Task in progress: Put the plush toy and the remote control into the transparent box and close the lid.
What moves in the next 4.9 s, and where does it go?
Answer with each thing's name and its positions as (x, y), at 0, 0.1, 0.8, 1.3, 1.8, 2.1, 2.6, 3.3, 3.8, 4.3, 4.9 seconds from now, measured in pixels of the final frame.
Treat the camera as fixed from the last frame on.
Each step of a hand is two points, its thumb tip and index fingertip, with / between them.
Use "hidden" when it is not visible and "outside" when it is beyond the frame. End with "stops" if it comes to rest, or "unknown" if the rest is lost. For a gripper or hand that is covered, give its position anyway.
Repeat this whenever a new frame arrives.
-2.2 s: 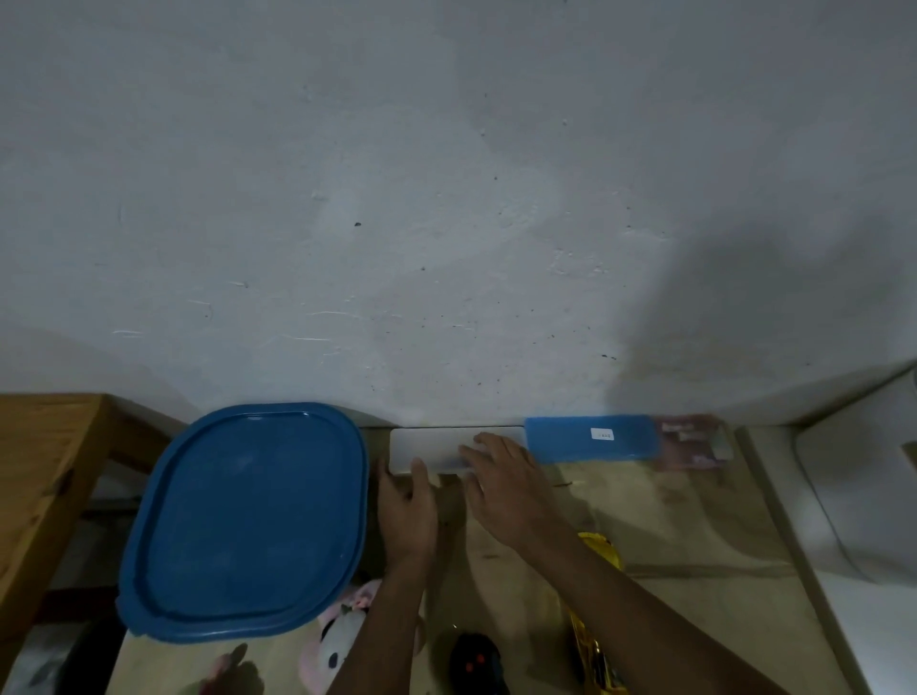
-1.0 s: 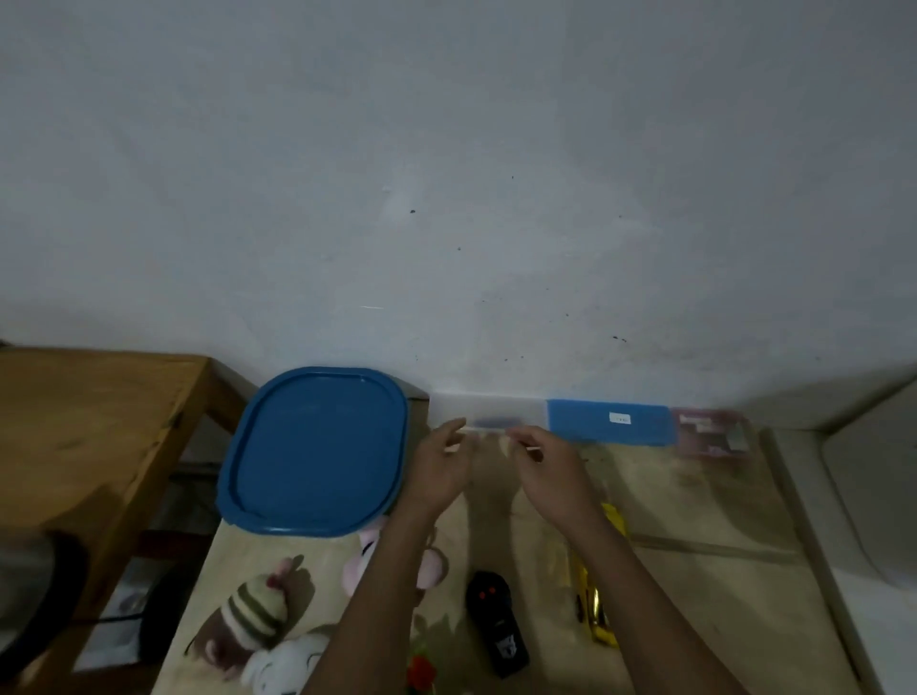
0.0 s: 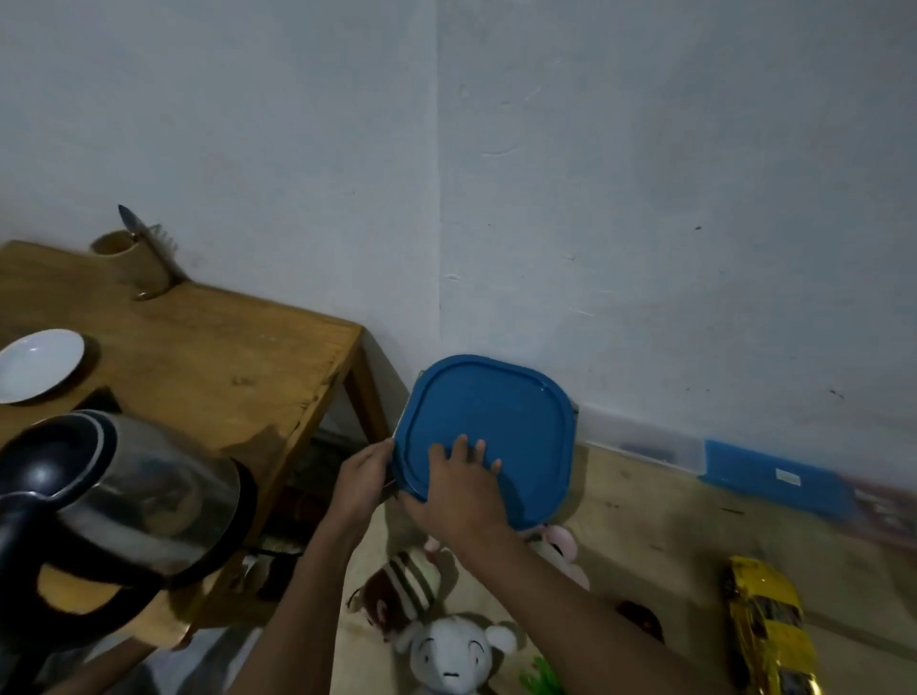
blue plastic lid: (486, 440) (486, 441) (517, 397) (649, 432) (653, 492) (666, 511) stops
striped brown and cream plush toy: (400, 589) (400, 589) (400, 589) (400, 589) (400, 589) (400, 589) (400, 589) (406, 580) (402, 575) (402, 566) (435, 402)
white dog plush toy: (453, 666) (453, 666) (453, 666) (453, 666) (453, 666) (453, 666) (453, 666) outside (453, 684) (436, 666) (488, 467)
pink flower-shaped plush toy: (559, 559) (559, 559) (559, 559) (559, 559) (559, 559) (559, 559) (559, 559) (559, 559) (542, 557) (525, 570) (569, 439)
small potted plant with orange flowers: (542, 679) (542, 679) (542, 679) (542, 679) (542, 679) (542, 679) outside (520, 654) (512, 596) (521, 605) (589, 476)
left hand: (389, 442)/(409, 446) (383, 440)/(407, 446) (402, 442)/(406, 440) (403, 439)/(402, 438) (402, 440)/(405, 439) (423, 470)/(389, 452) (469, 690)/(446, 554) outside/(457, 606) (474, 694)/(454, 601) (459, 678)/(440, 590) (507, 475)/(471, 429)
right hand: (406, 488)/(438, 446) (401, 485)/(434, 439) (436, 410)/(453, 387) (688, 465)/(695, 431) (614, 548)/(608, 496) (612, 570)/(631, 518) outside/(549, 639) (513, 689)/(528, 663) (491, 625)/(533, 549) (493, 640)/(525, 584) (559, 494)/(575, 505)

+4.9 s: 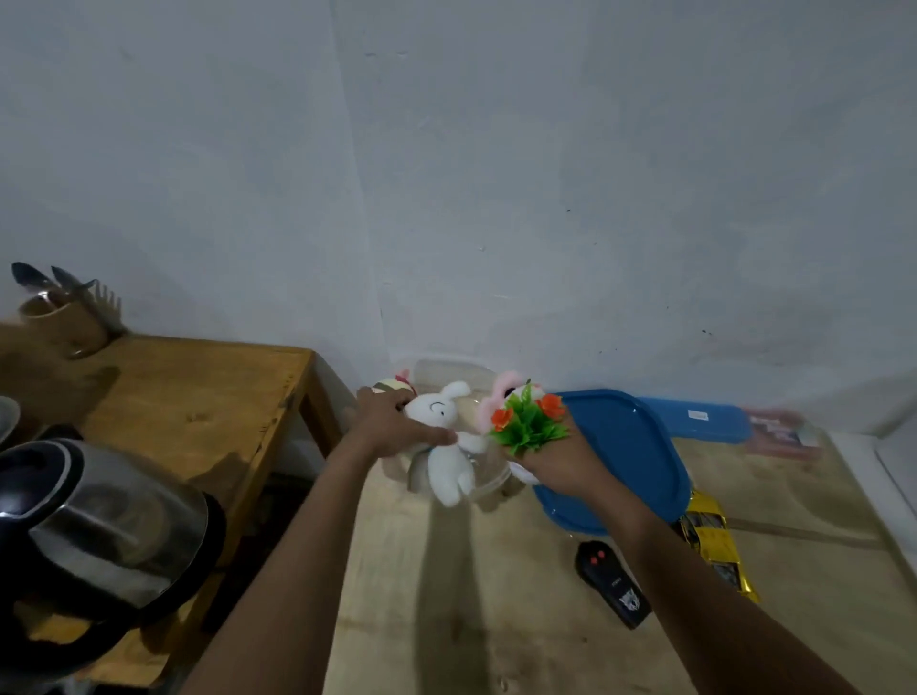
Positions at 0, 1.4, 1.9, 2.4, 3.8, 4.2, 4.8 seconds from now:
striped brown and cream plush toy: (390, 396) (421, 421) (421, 421) (421, 421) (427, 415) stops
white dog plush toy: (444, 440) (469, 451) stops
pink flower-shaped plush toy: (507, 398) (475, 387) stops
small potted plant with orange flowers: (527, 424) (403, 452) (418, 447) stops
black remote control: (613, 583) (613, 583) (613, 591) (591, 564) (417, 394) (423, 390) (424, 396)
left hand: (459, 438)/(425, 412) (368, 417)/(366, 402) (367, 419)/(368, 411) (368, 422)/(378, 416) (427, 410)/(400, 401) (428, 400)/(415, 396) (339, 408)/(357, 407)
right hand: (505, 444)/(517, 445) (411, 462)/(413, 438) (580, 539)/(598, 533) (568, 577)/(585, 544) (423, 396)/(416, 383) (445, 368)/(438, 364) (603, 470)/(623, 448)

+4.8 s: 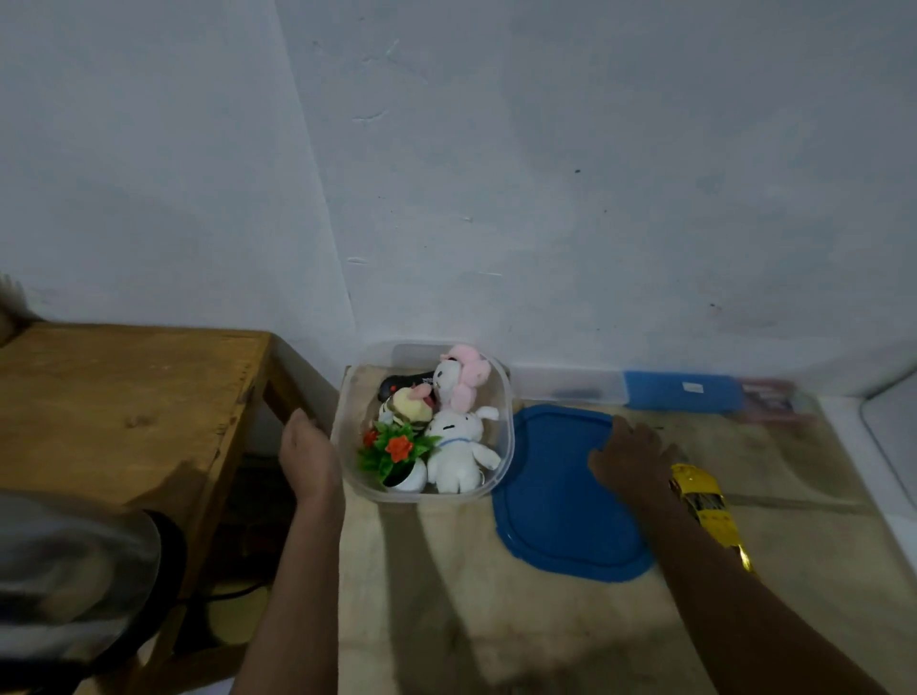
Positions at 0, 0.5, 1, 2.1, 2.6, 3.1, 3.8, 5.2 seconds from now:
blue plastic lid: (573, 492) (580, 490) (628, 427) (420, 415) (426, 421) stops
left hand: (306, 410)/(327, 407) (335, 425)/(349, 429) (318, 421)/(347, 426) (311, 414)/(341, 404) (344, 432)/(337, 411) (359, 426)/(339, 386) (377, 390)/(358, 355) (392, 386)/(364, 358)
right hand: (600, 455)/(619, 429) (626, 437)/(626, 426) (693, 347)/(695, 324) (484, 354)/(477, 353) (489, 364)/(493, 351) (492, 366)/(496, 350) (496, 373)/(489, 347) (489, 405)/(509, 373)

